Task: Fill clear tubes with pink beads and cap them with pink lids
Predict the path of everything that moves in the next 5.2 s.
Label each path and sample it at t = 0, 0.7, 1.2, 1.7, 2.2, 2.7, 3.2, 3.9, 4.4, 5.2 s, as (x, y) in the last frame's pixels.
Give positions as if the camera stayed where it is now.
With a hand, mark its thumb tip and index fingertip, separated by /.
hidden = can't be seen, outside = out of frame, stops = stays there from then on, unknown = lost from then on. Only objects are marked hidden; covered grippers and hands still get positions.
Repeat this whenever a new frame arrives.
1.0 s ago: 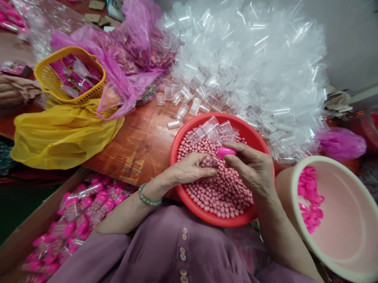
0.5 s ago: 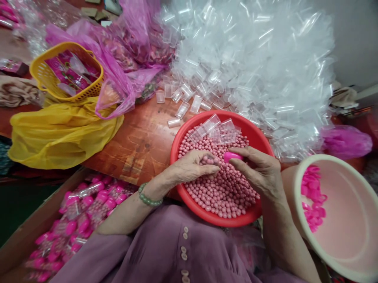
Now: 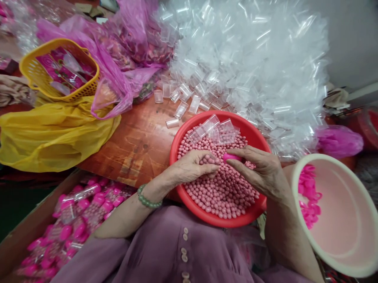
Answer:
clear plastic tube with pink beads: (211, 160) (207, 162) (211, 165) (217, 165) (214, 162) (211, 160) (211, 164) (205, 169) (188, 181) hidden
bright pink lid: (230, 158) (223, 152) (223, 160) (233, 155) (220, 152) (215, 151) (213, 151) (208, 157) (192, 170) hidden
left hand: (222, 170)/(220, 166) (212, 145)/(220, 168) (221, 169)/(220, 173) (223, 168)/(227, 166) (223, 168)/(223, 164) (221, 163)/(220, 162) (218, 161)/(217, 165) (210, 140)/(218, 157) (188, 161)/(200, 170) (168, 161)/(172, 158)
right hand: (228, 162)/(224, 154) (223, 155)/(219, 146) (224, 161)/(215, 158) (231, 156)/(229, 150) (221, 154)/(220, 144) (212, 161)/(216, 143) (203, 166)/(213, 144) (199, 170)/(208, 146) (196, 186)/(199, 158) (209, 146)/(210, 136)

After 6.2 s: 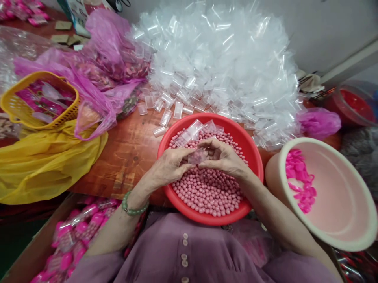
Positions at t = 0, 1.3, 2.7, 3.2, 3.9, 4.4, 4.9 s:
clear plastic tube: (197, 156) (192, 158) (205, 166) (202, 166) (198, 162) stops
left hand: (191, 163)/(199, 152) (188, 161)/(198, 151) (211, 170)/(211, 162) (211, 178)/(205, 166) (205, 174)/(203, 155) (204, 180)/(208, 155) (206, 175)/(207, 160)
right hand: (199, 165)/(198, 147) (202, 178)/(196, 167) (212, 179)/(202, 157) (208, 175)/(205, 160) (200, 169)/(199, 171) (211, 151)/(205, 150) (205, 157)/(198, 153)

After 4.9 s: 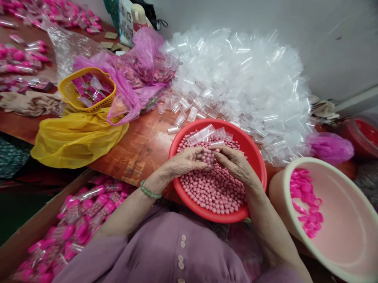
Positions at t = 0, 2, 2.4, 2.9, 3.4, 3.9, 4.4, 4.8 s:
clear plastic tube: (207, 156) (206, 150) (207, 151) (197, 145) (193, 145) (194, 144) (194, 146) (198, 144)
bright pink lid: hidden hidden (281, 163) (211, 146) (205, 151) (207, 148) (207, 146) (211, 136)
left hand: (212, 169)/(215, 157) (218, 161)/(214, 154) (217, 162)/(215, 155) (211, 151)/(209, 144) (207, 149)/(203, 141) (208, 147)/(205, 144) (186, 125)/(206, 139) (202, 146)/(207, 143)
right hand: (214, 154)/(207, 151) (291, 207)/(301, 215) (274, 178)/(284, 164) (216, 153)/(213, 148) (210, 156)/(211, 163) (210, 151)/(207, 145) (207, 149)/(202, 141) (212, 137)/(210, 131)

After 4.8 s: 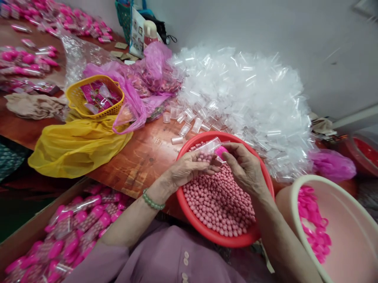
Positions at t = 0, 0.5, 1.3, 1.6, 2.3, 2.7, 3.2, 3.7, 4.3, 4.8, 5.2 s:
clear plastic tube: (207, 160) (208, 163) (210, 162) (212, 169) (211, 168) (210, 168) (209, 165) (213, 164) (216, 161) (213, 162) (214, 168)
bright pink lid: (221, 152) (215, 155) (217, 160) (218, 165) (222, 157) (217, 157) (221, 155) (228, 147) (225, 150) (217, 153) (217, 156)
left hand: (213, 163)/(217, 159) (216, 169)/(220, 169) (217, 166)/(216, 167) (220, 168)/(218, 173) (215, 162)/(218, 165) (214, 161)/(216, 166) (210, 154)/(217, 161) (217, 170)/(224, 159) (221, 166)/(225, 158) (222, 166)/(221, 166) (215, 173)/(223, 165)
right hand: (223, 153)/(219, 147) (218, 154)/(212, 150) (219, 158)/(213, 156) (220, 162)/(214, 165) (223, 155)/(219, 157) (220, 158)/(215, 155) (223, 155)/(218, 150) (230, 147)/(229, 140) (227, 151)/(226, 144) (219, 154)/(216, 148) (218, 156)/(215, 151)

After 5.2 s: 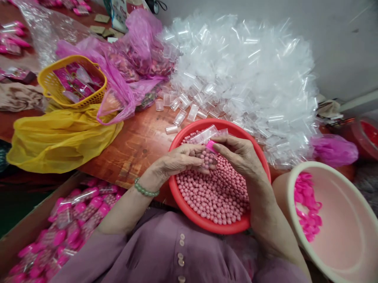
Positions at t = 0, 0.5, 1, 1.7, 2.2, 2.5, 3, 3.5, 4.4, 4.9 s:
clear plastic tube: (207, 159) (208, 160) (208, 159) (207, 159) (201, 163) (202, 161) (203, 161) (203, 159) (210, 167) (208, 165)
bright pink lid: (211, 146) (211, 146) (217, 150) (214, 146) (212, 151) (216, 148) (214, 151) (211, 145) (222, 139) (216, 153)
left hand: (208, 164)/(218, 155) (214, 163)/(218, 157) (214, 160)/(216, 156) (211, 159)/(214, 156) (206, 161)/(211, 163) (208, 159)/(212, 161) (208, 157)/(210, 161) (208, 156)/(209, 161) (224, 166)/(211, 169) (221, 163)/(212, 166)
right hand: (213, 146)/(209, 141) (213, 148)/(209, 143) (220, 152)/(214, 149) (217, 148)/(213, 142) (216, 155)/(212, 149) (221, 151)/(212, 149) (217, 156)/(213, 149) (220, 151)/(209, 148) (224, 140)/(221, 133) (219, 152)/(214, 148)

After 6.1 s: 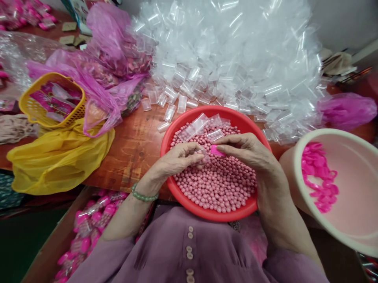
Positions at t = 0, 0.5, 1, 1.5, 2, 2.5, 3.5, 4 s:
clear plastic tube: (202, 157) (196, 147) (194, 148) (194, 149) (191, 146) (200, 139) (194, 159) (185, 180)
bright pink lid: (216, 150) (206, 140) (202, 139) (200, 141) (195, 136) (207, 128) (196, 146) (187, 165)
left hand: (208, 155)/(206, 158) (205, 155)/(205, 145) (206, 154)/(210, 143) (203, 150)/(207, 147) (200, 147)/(202, 143) (182, 131)/(199, 139) (195, 136)/(208, 143) (188, 160)/(197, 163)
right hand: (217, 149)/(212, 148) (207, 142)/(206, 134) (202, 140)/(201, 133) (196, 153)/(196, 137) (186, 157)/(190, 127) (196, 147)/(204, 117) (189, 165)/(189, 138) (180, 189)/(178, 155)

